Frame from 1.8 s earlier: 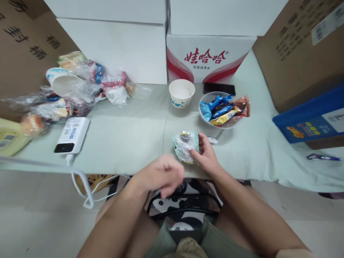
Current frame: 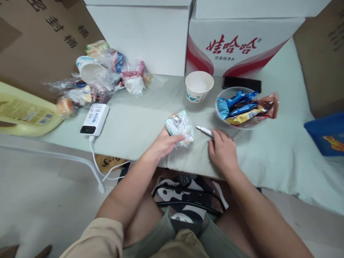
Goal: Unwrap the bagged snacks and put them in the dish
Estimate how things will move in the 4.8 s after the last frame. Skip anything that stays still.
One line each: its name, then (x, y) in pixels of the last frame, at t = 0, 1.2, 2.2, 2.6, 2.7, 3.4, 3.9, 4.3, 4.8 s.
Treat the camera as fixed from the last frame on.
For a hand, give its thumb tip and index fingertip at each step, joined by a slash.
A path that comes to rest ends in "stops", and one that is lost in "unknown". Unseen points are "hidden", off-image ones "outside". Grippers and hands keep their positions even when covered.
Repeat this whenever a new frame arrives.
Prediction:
mint green snack packet: (178, 127) (170, 118) (188, 141) (189, 135) (188, 136) (188, 140) (192, 143) (193, 142) (194, 139)
clear plastic wrap: (182, 130) (175, 120) (184, 136) (189, 137) (189, 138) (186, 145) (185, 154) (186, 158) (191, 157)
white craft knife: (207, 132) (195, 138) (213, 134) stops
left hand: (186, 136)/(179, 116) (180, 128)/(164, 106) (176, 129)/(169, 113) unknown
right hand: (211, 140)/(210, 131) (200, 142)/(192, 142) (197, 149)/(193, 134) (237, 140)/(228, 142) (237, 142)/(227, 141) (209, 165)/(200, 162) (211, 146)/(207, 139) (199, 159)/(198, 161) (201, 149)/(203, 145)

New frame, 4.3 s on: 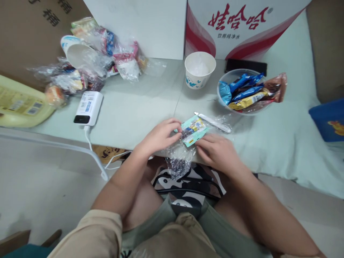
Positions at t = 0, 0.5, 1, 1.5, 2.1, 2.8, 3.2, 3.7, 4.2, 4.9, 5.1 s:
mint green snack packet: (192, 130) (194, 127) (194, 127) (205, 124) (214, 132) (247, 82) (246, 80) (244, 77) stops
clear plastic wrap: (185, 147) (191, 146) (191, 144) (193, 138) (183, 127) (181, 128) (180, 127) (174, 124) (175, 128) (171, 129) (174, 127)
left hand: (182, 135)/(182, 135) (182, 138)/(183, 137) (184, 130)/(180, 132) (184, 125)/(182, 123) (157, 113)/(155, 115) (161, 114)/(159, 115) (160, 114)/(157, 116) (151, 106)/(153, 110) (157, 125)/(160, 115) (152, 119)/(153, 108) (150, 118)/(151, 108)
right hand: (199, 147)/(197, 149) (200, 137)/(202, 134) (202, 137)/(204, 130) (202, 130)/(215, 115) (212, 138)/(217, 123) (258, 84)/(240, 81) (250, 98)/(233, 85) (180, 161)/(175, 142) (190, 155)/(188, 141) (187, 135)/(188, 124) (195, 134)/(198, 120)

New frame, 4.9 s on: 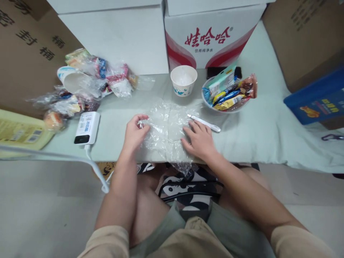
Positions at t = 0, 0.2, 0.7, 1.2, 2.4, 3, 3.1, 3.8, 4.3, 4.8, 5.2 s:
clear plastic wrap: (168, 135) (170, 133) (168, 132) (182, 134) (179, 129) (170, 125) (170, 126) (180, 142) (192, 162) (184, 137) (188, 136)
left hand: (149, 128)/(148, 119) (147, 128)/(146, 118) (146, 125)/(144, 116) (156, 150)/(165, 129) (152, 119)/(154, 125) (147, 119)/(147, 120) (145, 120)/(144, 118) (157, 123)/(155, 125) (178, 136)/(173, 128) (183, 130)/(183, 127) (179, 131)/(179, 127)
right hand: (183, 139)/(183, 128) (190, 136)/(191, 124) (187, 168)/(177, 157) (211, 122)/(212, 129) (213, 124)/(215, 120) (193, 140)/(187, 133) (191, 142)/(187, 135) (191, 169)/(185, 165) (191, 143)/(189, 140) (193, 130)/(192, 124) (196, 126)/(191, 121)

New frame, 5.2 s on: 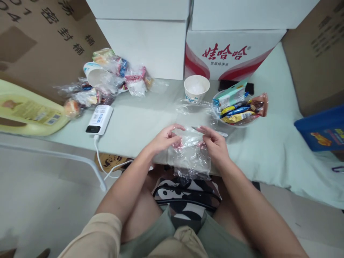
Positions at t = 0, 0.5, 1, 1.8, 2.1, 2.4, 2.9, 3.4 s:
clear plastic wrap: (192, 143) (190, 143) (189, 145) (190, 138) (194, 143) (193, 140) (199, 137) (196, 133)
left hand: (184, 137)/(184, 133) (177, 125)/(176, 131) (179, 140)/(177, 124) (182, 132)/(180, 130) (179, 137)/(179, 137) (182, 142)/(182, 127) (180, 132)/(174, 122) (200, 144)/(199, 137)
right hand: (201, 135)/(197, 130) (209, 144)/(200, 142) (203, 141)/(208, 125) (199, 139)/(200, 137) (213, 138)/(208, 142) (202, 142)/(207, 133) (209, 139)/(211, 140) (200, 142)/(197, 143)

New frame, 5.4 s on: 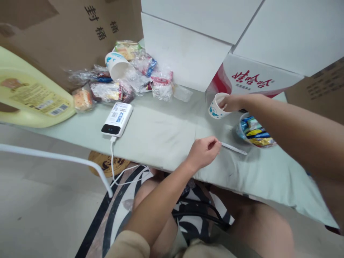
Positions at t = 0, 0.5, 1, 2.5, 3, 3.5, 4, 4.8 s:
white craft knife: (233, 148) (233, 148) (233, 148) (233, 148) (222, 144) (229, 146) (226, 150) (242, 153)
red and white snack packet: (162, 87) (162, 87) (160, 96) (225, 142) (211, 132) (208, 131) (207, 129) (216, 150)
clear plastic wrap: (162, 90) (162, 90) (159, 99) (227, 142) (214, 132) (211, 131) (210, 129) (217, 148)
left hand: (221, 143)/(219, 152) (217, 143)/(214, 152) (206, 142)/(206, 148) (235, 146)/(221, 133) (220, 134)/(210, 125) (220, 140)/(208, 124) (217, 135)/(204, 124) (217, 138)/(211, 139)

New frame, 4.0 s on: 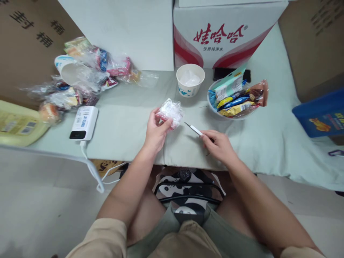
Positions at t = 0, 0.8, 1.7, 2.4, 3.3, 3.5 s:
white craft knife: (198, 132) (212, 132) stops
red and white snack packet: (169, 115) (183, 136) (176, 132) (184, 129) (206, 134) (254, 117)
clear plastic wrap: (171, 113) (183, 133) (174, 129) (180, 122) (172, 135) (162, 134)
left hand: (173, 120)/(163, 109) (175, 122)/(172, 125) (168, 122)/(161, 135) (179, 133)/(174, 142) (148, 128)/(149, 137) (143, 126)/(143, 132)
right hand: (202, 135)/(195, 135) (194, 145)/(190, 134) (193, 142)/(194, 129) (184, 153)/(174, 154) (204, 137)/(207, 132) (248, 119)/(255, 115)

